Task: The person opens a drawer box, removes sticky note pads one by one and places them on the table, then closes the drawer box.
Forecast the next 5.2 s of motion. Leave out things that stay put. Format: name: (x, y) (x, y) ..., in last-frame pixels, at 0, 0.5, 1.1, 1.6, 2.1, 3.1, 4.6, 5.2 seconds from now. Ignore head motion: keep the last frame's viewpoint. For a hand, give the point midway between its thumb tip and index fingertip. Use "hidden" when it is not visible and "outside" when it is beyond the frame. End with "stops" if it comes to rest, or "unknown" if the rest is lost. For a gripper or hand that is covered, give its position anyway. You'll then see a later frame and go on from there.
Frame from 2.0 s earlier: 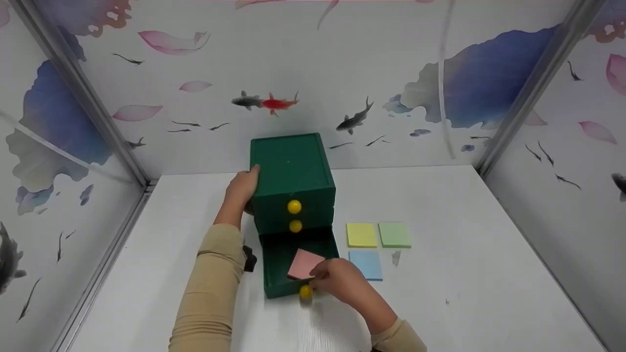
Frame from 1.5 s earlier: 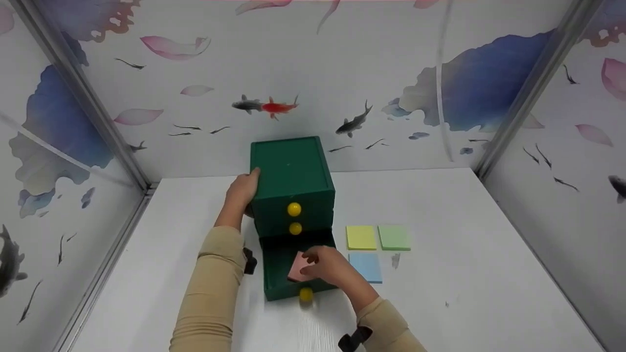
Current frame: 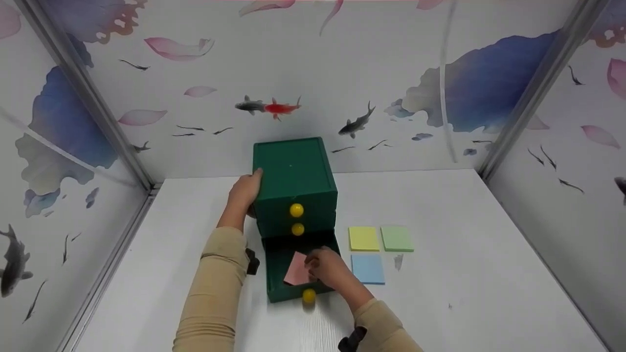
pink sticky note pad: (301, 269) (303, 265) (317, 257) (341, 258) (366, 263) (402, 269) stops
right hand: (313, 268) (314, 261) (327, 250) (349, 249) (375, 251) (414, 257) (417, 258) (387, 264)

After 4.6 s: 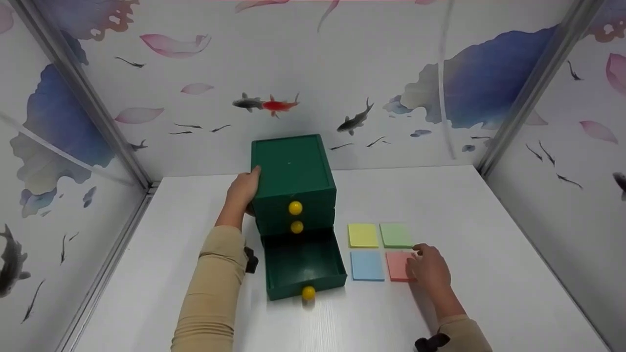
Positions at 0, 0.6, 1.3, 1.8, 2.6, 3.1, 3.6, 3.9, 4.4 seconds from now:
green drawer with yellow knob: (305, 268) (305, 268) (305, 268) (304, 268) (299, 262) (300, 258) (300, 257) (299, 255) (299, 251)
right hand: (416, 255) (386, 261) (354, 272) (348, 275) (343, 271) (343, 267) (343, 265) (341, 260) (341, 253)

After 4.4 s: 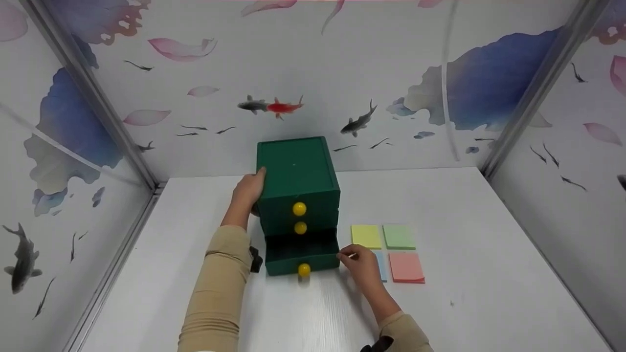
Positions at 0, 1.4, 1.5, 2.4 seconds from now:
right hand: (344, 254) (341, 240) (340, 239) (342, 231)

